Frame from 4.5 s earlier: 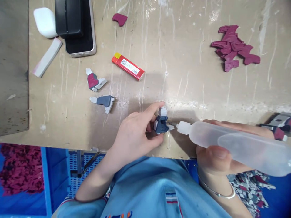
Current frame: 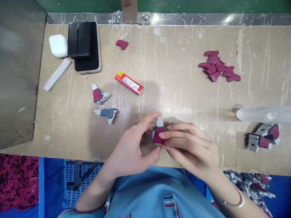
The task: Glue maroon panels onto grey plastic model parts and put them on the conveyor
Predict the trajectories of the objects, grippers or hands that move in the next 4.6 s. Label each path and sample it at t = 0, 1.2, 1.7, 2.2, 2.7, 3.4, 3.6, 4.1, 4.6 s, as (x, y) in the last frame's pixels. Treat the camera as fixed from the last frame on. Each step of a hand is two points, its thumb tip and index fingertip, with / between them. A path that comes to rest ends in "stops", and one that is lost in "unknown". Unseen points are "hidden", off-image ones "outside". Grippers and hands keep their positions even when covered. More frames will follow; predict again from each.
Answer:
translucent glue bottle with needle tip: (266, 114) (266, 114) (266, 114) (266, 114) (266, 114) (266, 114) (266, 114) (266, 114) (253, 123)
grey plastic model part: (159, 131) (174, 139) (182, 146) (192, 155) (195, 163) (256, 140) (273, 140) (280, 147) (280, 147)
grey plastic model part: hidden hidden hidden hidden hidden outside outside (246, 30) (207, 142)
maroon panel: (159, 136) (168, 145) (175, 151) (184, 149) (188, 154) (265, 149) (283, 148) (288, 147) (288, 147)
left hand: (158, 145)/(163, 116) (174, 146)/(164, 132) (184, 153)/(174, 142) (193, 185)/(176, 135) (171, 153)/(191, 159) (205, 4)/outside outside (182, 59)/(166, 50) (158, 138)/(150, 139)
right hand: (165, 142)/(162, 145) (177, 144)/(176, 136) (176, 148)/(181, 142) (179, 163)/(186, 150) (183, 172)/(191, 160) (247, 139)/(253, 137) (260, 145)/(285, 140) outside/(286, 119) outside/(243, 117)

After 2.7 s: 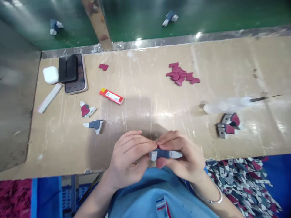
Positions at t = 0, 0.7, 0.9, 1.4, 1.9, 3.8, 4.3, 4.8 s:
translucent glue bottle with needle tip: (227, 105) (227, 105) (227, 105) (227, 105) (209, 115) (205, 147) (204, 142) (204, 138)
grey plastic model part: (165, 154) (223, 129) (234, 127) (239, 131) stops
grey plastic model part: (170, 18) (158, 9) (151, 12) (144, 69) (143, 133) (117, 131) (116, 130) (122, 129)
maroon panel: (160, 148) (227, 136) (244, 133) (248, 131) stops
left hand: (149, 150)/(161, 151) (160, 35)/(158, 23) (167, 15)/(151, 19) (145, 75)/(130, 72) (143, 140)/(133, 142) (142, 140)/(139, 131) (144, 140)/(139, 130) (146, 141)/(141, 130)
right hand: (153, 163)/(159, 152) (217, 129)/(222, 127) (229, 133)/(245, 125) outside/(224, 109) (233, 106)/(198, 112) (168, 153)/(175, 135) unknown

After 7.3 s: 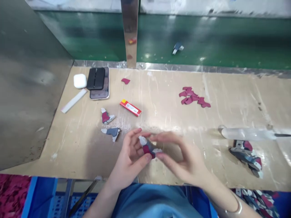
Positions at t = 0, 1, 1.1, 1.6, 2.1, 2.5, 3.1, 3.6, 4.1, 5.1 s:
grey plastic model part: (148, 147) (111, 161) (121, 155) (161, 155) (164, 157) (164, 155) (163, 153) (164, 154) (163, 154) (167, 156)
grey plastic model part: (178, 48) (149, 96) (150, 121) (152, 133) stops
maroon panel: (148, 151) (109, 169) (118, 163) (164, 163) (170, 163) (170, 161) (166, 158) (168, 159) (166, 158) (164, 162)
left hand: (152, 151)/(142, 131) (114, 187)/(121, 147) (123, 168)/(126, 142) (170, 162)/(151, 150) (174, 161)/(160, 152) (173, 159)/(161, 152) (168, 157)/(159, 153) (170, 157)/(160, 154) (167, 155)/(152, 134) (169, 162)/(149, 147)
right hand: (157, 140)/(154, 135) (139, 106)/(138, 103) (144, 119)/(140, 115) (159, 167)/(168, 140) (161, 170)/(179, 140) (166, 164)/(176, 139) (166, 157)/(173, 139) (166, 156)/(167, 145) (169, 161)/(168, 154) (161, 159)/(164, 154)

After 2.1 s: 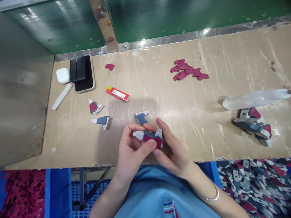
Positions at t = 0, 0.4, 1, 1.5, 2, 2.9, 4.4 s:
grey plastic model part: (149, 137) (149, 135) (150, 134) (152, 135) (149, 134) (155, 137) hidden
grey plastic model part: (142, 117) (142, 117) (142, 117) (142, 117) (142, 117) (142, 117) (146, 121)
left hand: (158, 139)/(145, 133) (159, 138)/(146, 132) (158, 138)/(147, 135) (159, 137)/(147, 136) (153, 135)/(139, 118) (156, 142)/(137, 131) (145, 125)/(149, 123)
right hand: (150, 151)/(160, 116) (155, 145)/(157, 115) (156, 138)/(155, 117) (156, 137)/(150, 124) (157, 141)/(151, 133) (151, 141)/(151, 135) outside/(283, 138)

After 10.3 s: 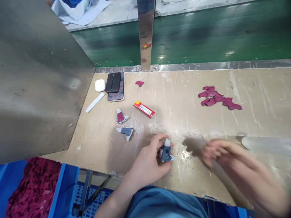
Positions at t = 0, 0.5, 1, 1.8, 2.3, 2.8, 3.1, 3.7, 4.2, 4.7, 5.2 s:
grey plastic model part: (166, 152) (123, 104) (110, 83) (109, 110) (101, 97) (153, 149) (169, 154) (168, 153) (170, 155) (171, 154) (178, 155)
maroon panel: (206, 102) (205, 102) (205, 102) (199, 94) (203, 103) (181, 166) (175, 161) (169, 156) (171, 156) (172, 154) (177, 157)
black power bank: (113, 82) (113, 82) (100, 85) (105, 96) (102, 89) (104, 88) stops
white earbud case: (100, 85) (100, 85) (100, 85) (100, 85) (98, 79) (100, 76) stops
left hand: (170, 163)/(169, 139) (132, 112)/(123, 95) (118, 89)/(108, 79) (115, 114)/(108, 102) (109, 102)/(98, 90) (157, 155)/(152, 128) (174, 165)/(170, 138) (175, 170)/(168, 138) (177, 161)/(165, 139) (179, 159)/(167, 137) (180, 165)/(180, 149)
right hand: (208, 146)/(195, 134) (207, 100)/(202, 92) (205, 94)/(198, 99) (201, 96)/(194, 94) (200, 105)/(197, 106) (188, 175)/(176, 174) (178, 169)/(179, 165) (174, 163)/(169, 166) (175, 163)/(185, 166) (176, 162)/(188, 177) (177, 165)/(192, 150)

